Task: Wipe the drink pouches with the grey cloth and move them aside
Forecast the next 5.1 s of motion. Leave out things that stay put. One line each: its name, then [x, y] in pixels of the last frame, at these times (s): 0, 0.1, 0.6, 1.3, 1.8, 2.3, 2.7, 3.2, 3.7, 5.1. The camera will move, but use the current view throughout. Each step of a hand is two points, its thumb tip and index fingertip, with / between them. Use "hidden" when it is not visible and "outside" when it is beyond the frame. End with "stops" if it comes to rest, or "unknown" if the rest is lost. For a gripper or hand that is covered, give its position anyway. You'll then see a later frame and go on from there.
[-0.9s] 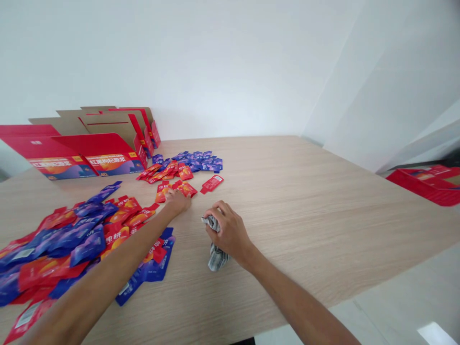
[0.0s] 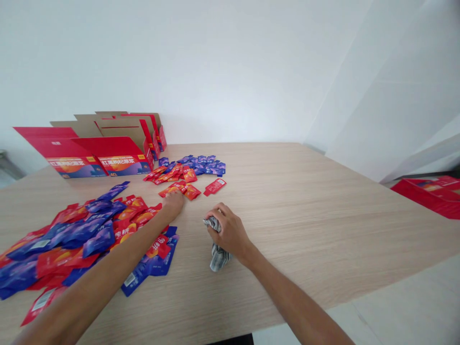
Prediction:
grey striped cloth: [217, 246] [217, 246] [217, 245] [215, 265] [218, 267] [217, 247] [215, 253] [218, 267] [217, 246] [217, 244]
red drink pouch: [177, 193] [177, 193] [175, 197] [195, 226] [200, 233] [201, 238] [202, 242] [200, 239] [202, 246] [202, 244]
right hand: [211, 225]/[206, 220] [211, 224]/[206, 219] [212, 222]/[206, 219] [201, 251]/[195, 247] [204, 259]/[196, 255] [210, 231]/[203, 228] [205, 241]/[199, 236] [204, 255]/[197, 250] [212, 229]/[205, 224] [212, 226]/[205, 222]

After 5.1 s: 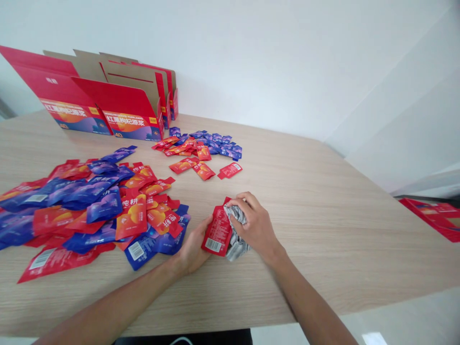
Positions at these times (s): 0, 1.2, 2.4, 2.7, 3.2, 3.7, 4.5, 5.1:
grey striped cloth: [236, 234] [245, 225] [233, 255] [233, 241] [232, 260] [233, 243] [231, 249] [235, 245]
red drink pouch: [218, 230] [216, 230] [214, 226] [218, 237] [213, 222] [217, 236] [216, 233] [215, 231]
right hand: [232, 214]/[225, 208] [247, 208]/[243, 203] [217, 241]/[210, 237] [224, 222]/[217, 217] [215, 248]/[209, 243] [224, 225]/[216, 220] [219, 232]/[212, 227] [223, 227]/[216, 221]

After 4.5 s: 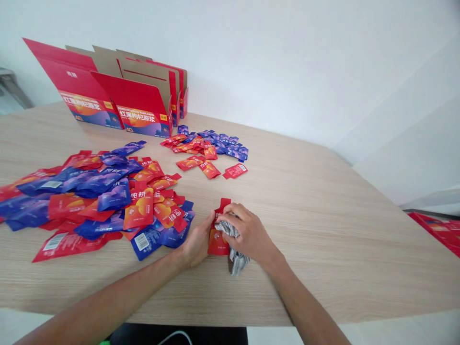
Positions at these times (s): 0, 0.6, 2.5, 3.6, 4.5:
red drink pouch: [219, 231] [219, 229] [84, 171] stops
blue drink pouch: [233, 151] [233, 151] [233, 151] [232, 159] [219, 207]
right hand: [223, 230]/[217, 224] [226, 225]/[221, 219] [221, 225]/[220, 217] [225, 221]/[222, 214] [219, 225]/[215, 219]

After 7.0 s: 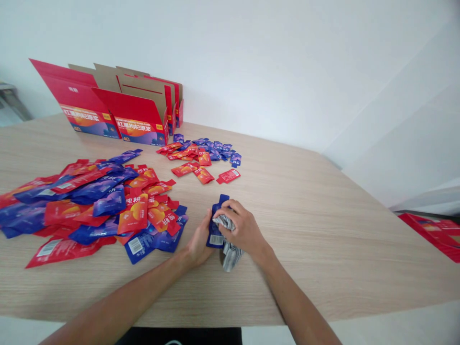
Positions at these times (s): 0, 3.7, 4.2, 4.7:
blue drink pouch: [218, 224] [215, 219] [155, 191] [112, 170]

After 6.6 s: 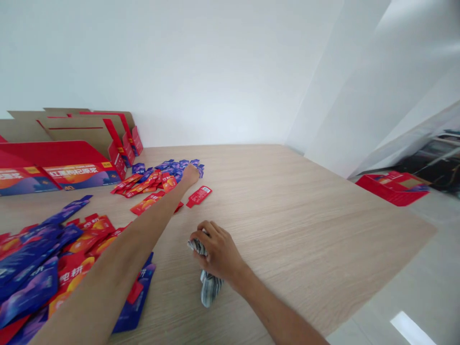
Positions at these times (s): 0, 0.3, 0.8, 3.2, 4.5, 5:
grey striped cloth: [207, 277] [207, 261] [202, 282] [198, 295] [198, 288] [199, 295]
blue drink pouch: hidden [194, 194] [173, 265] [180, 274] [178, 278] [174, 272]
right hand: [194, 249]/[190, 241] [203, 236]/[198, 218] [191, 246]/[188, 247] [182, 271]/[177, 266] [186, 263]/[181, 260] [183, 278]/[178, 274]

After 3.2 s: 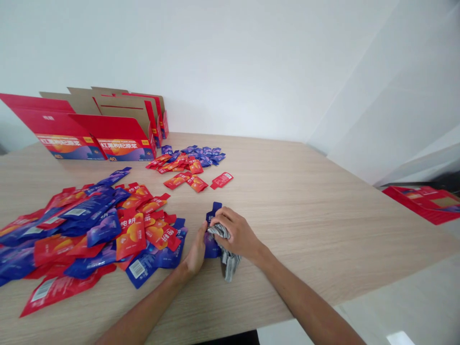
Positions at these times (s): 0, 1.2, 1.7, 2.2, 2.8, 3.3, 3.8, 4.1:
grey striped cloth: [226, 252] [227, 247] [228, 252] [229, 245] [239, 236] [228, 243] [226, 255] [231, 237]
blue drink pouch: [212, 235] [214, 235] [211, 231] [214, 234] [202, 223] [213, 227] [211, 224] [217, 234]
left hand: [204, 221]/[213, 223] [210, 222]/[215, 223] [209, 218]/[212, 225] [208, 221]/[217, 224] [202, 215]/[205, 206] [211, 217]/[215, 213] [207, 215]/[212, 216] [218, 220]/[224, 216]
right hand: [213, 233]/[210, 229] [217, 228]/[214, 224] [214, 238]/[211, 234] [220, 223]/[217, 220] [237, 201]/[236, 204] [219, 225]/[217, 222] [211, 240]/[207, 236] [226, 216]/[221, 213]

